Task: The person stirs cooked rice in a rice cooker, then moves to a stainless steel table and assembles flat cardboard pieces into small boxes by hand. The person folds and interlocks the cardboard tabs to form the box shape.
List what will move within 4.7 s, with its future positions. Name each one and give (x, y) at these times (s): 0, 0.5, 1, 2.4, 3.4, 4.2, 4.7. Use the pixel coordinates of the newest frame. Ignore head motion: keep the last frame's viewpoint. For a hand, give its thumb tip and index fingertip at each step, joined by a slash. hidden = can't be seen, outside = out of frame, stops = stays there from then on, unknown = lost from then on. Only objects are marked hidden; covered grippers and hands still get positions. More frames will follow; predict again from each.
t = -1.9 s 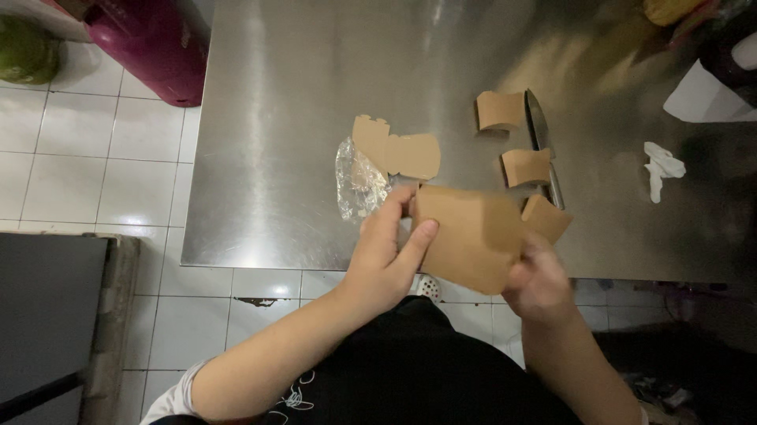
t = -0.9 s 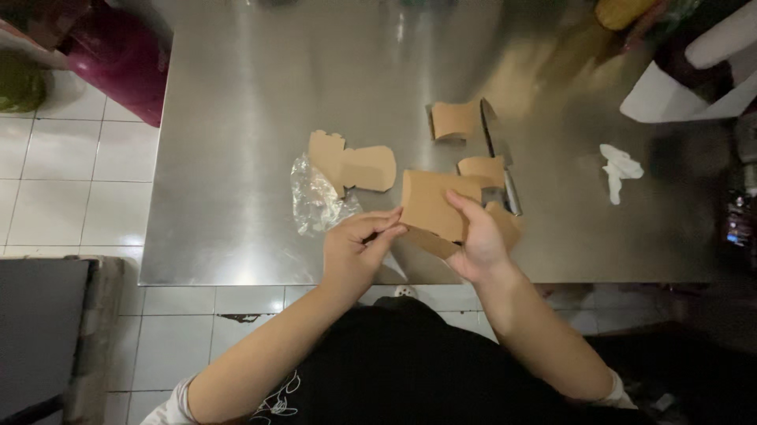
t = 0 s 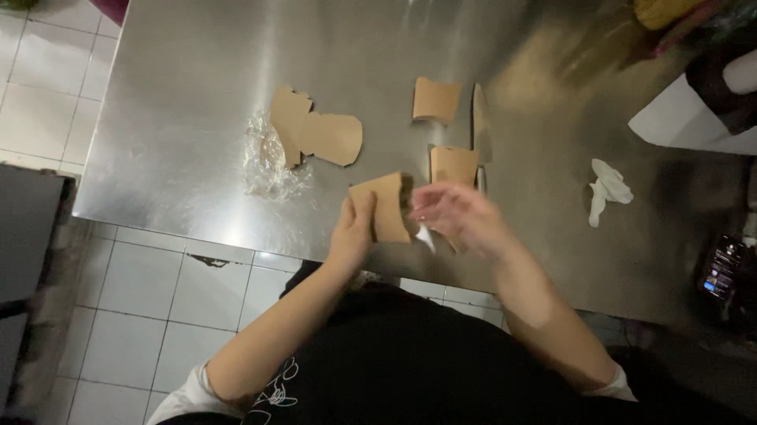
brown cardboard box: (382, 208) (368, 194) (387, 181) (405, 187) (403, 183) (421, 191) (422, 200)
brown cardboard box: (455, 240) (451, 196) (448, 182) (463, 187) (471, 184) (489, 192) (490, 205)
left hand: (375, 178)/(366, 178) (341, 160)/(361, 157) (377, 168)/(359, 144) (426, 246)/(392, 159) (410, 212)/(383, 161) (431, 230)/(404, 183) (423, 236)/(406, 188)
right hand: (427, 189)/(407, 181) (447, 213)/(460, 209) (440, 201)/(434, 185) (429, 237)/(432, 196) (494, 237)/(511, 179) (450, 230)/(442, 203) (442, 289)/(432, 203)

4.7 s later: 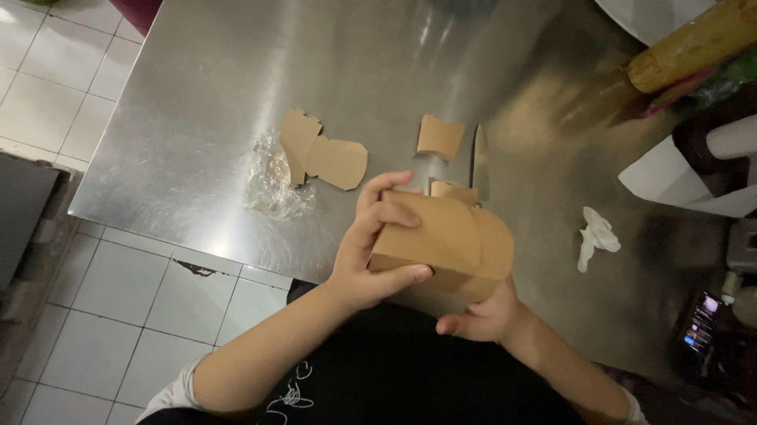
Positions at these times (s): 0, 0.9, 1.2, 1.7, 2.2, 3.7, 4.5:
brown cardboard box: (428, 240) (410, 236) (378, 229) (354, 209) (380, 205) (397, 220) (395, 221)
brown cardboard box: (453, 192) (453, 192) (453, 192) (438, 175) (456, 196) (461, 223) (454, 217)
left hand: (428, 276)/(415, 228) (417, 264)/(400, 205) (389, 228)/(383, 198) (364, 202)/(349, 175) (394, 204)/(372, 169) (414, 237)/(388, 192) (396, 210)/(389, 190)
right hand: (441, 329)/(437, 243) (410, 260)/(396, 229) (456, 186)/(426, 189) (424, 193)/(444, 186) (451, 196)/(446, 169) (426, 262)/(418, 229) (418, 260)/(411, 227)

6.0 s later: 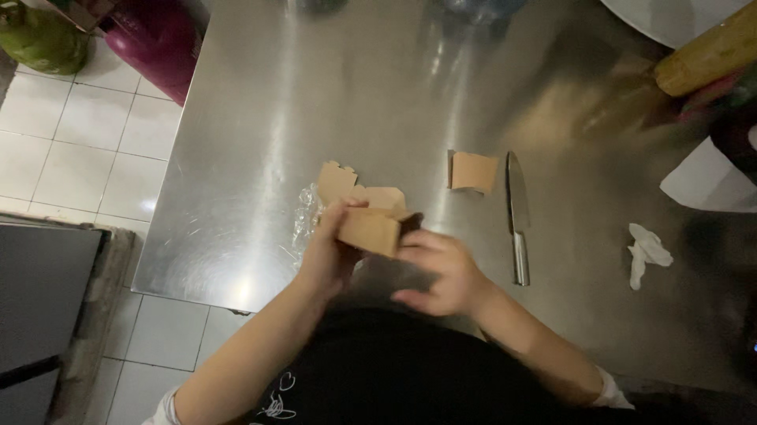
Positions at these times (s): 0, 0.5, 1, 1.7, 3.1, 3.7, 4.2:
brown cardboard box: (371, 231) (326, 244) (357, 223) (408, 233) (419, 217) (409, 253) (472, 155)
brown cardboard box: (473, 172) (466, 183) (430, 211) (469, 242) hidden hidden hidden
left hand: (342, 187)/(367, 189) (272, 188)/(338, 202) (290, 186)/(332, 179) (412, 215)/(401, 200) (449, 241)/(410, 184) (392, 222)/(395, 211) (349, 262)/(344, 244)
right hand: (391, 293)/(383, 255) (428, 202)/(461, 153) (417, 208)/(428, 180) (446, 254)/(436, 250) (426, 254)/(457, 192) (398, 251)/(414, 216) (381, 185)/(395, 146)

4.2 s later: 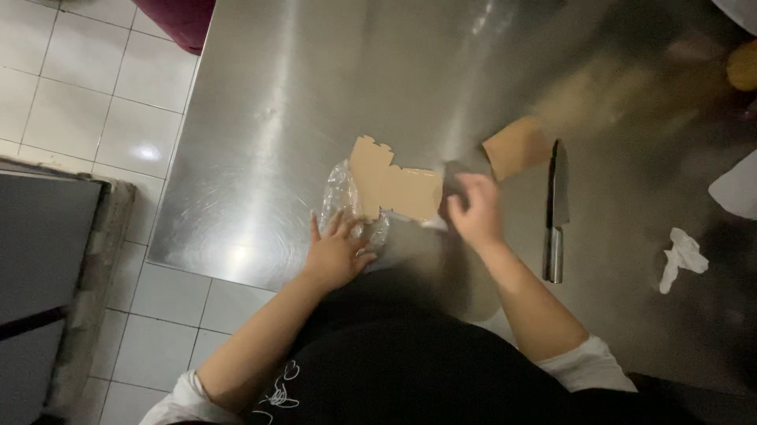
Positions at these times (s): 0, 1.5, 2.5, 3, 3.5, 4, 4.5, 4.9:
flat die-cut cardboard box blank: (394, 185) (382, 182) (451, 205) (524, 298) (532, 288) (559, 296) (555, 264) (563, 280)
left hand: (389, 254)/(382, 233) (372, 222)/(363, 188) (434, 218)/(429, 166) (534, 287)/(531, 244) (499, 261)/(500, 257) (553, 307)/(551, 252) (512, 252)/(520, 239) (549, 275)/(557, 247)
right hand: (434, 174)/(456, 132) (384, 205)/(404, 146) (478, 219)/(487, 188) (518, 285)/(526, 248) (553, 289)/(549, 269) (549, 306)/(545, 296) (594, 280)/(637, 257) (576, 269)/(585, 225)

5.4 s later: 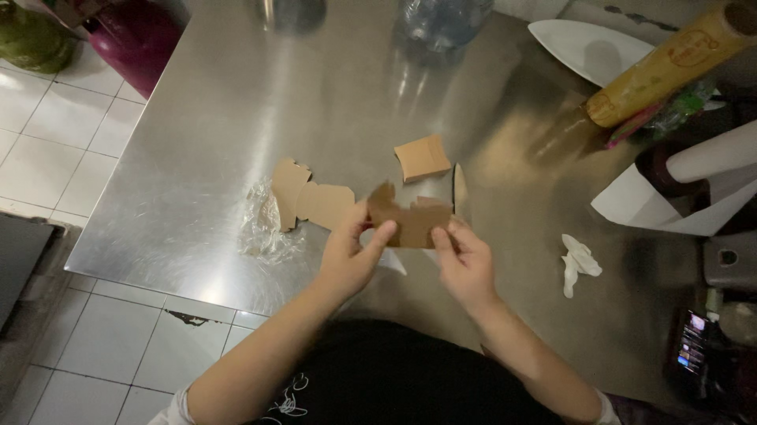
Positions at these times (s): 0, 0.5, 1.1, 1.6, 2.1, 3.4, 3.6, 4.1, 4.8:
flat die-cut cardboard box blank: (409, 222) (434, 237) (432, 243) (438, 254) (440, 244) (416, 228) (412, 242) (433, 232) (415, 245)
left hand: (392, 225)/(389, 195) (355, 193)/(361, 173) (410, 228)/(411, 222) (413, 234)/(422, 230) (401, 210)/(413, 222) (423, 219)/(407, 202) (422, 228)/(413, 211) (406, 226)/(421, 223) (409, 230)/(398, 198)
right hand: (429, 231)/(427, 213) (441, 269)/(449, 272) (463, 241)/(465, 202) (452, 238)/(451, 223) (448, 243)/(453, 224) (433, 241)/(438, 234) (425, 252)/(433, 235) (457, 237)/(458, 216) (438, 247)/(443, 231)

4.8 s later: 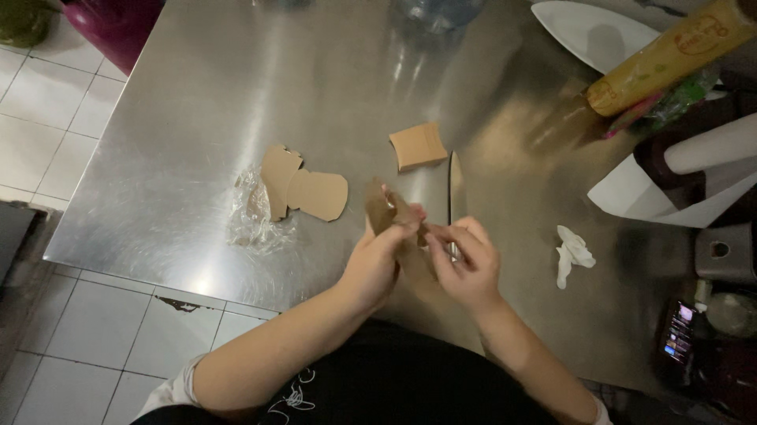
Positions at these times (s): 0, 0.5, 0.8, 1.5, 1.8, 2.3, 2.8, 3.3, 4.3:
flat die-cut cardboard box blank: (410, 238) (424, 235) (419, 253) (418, 296) (402, 305) (313, 291) (222, 236) (204, 263) (229, 181)
left hand: (405, 224)/(393, 190) (402, 223)/(413, 208) (403, 260)/(393, 205) (409, 271)/(418, 268) (389, 267)/(395, 271) (273, 246)/(291, 250) (221, 245)/(210, 190) (193, 252)/(200, 250) (199, 237)/(210, 224)
right hand: (434, 241)/(439, 225) (444, 235)/(454, 215) (455, 250)/(455, 233) (440, 286)/(434, 245) (427, 279)/(424, 264) (368, 259)/(343, 255) (273, 239)/(247, 240) (262, 277)/(209, 230) (298, 240)/(328, 208)

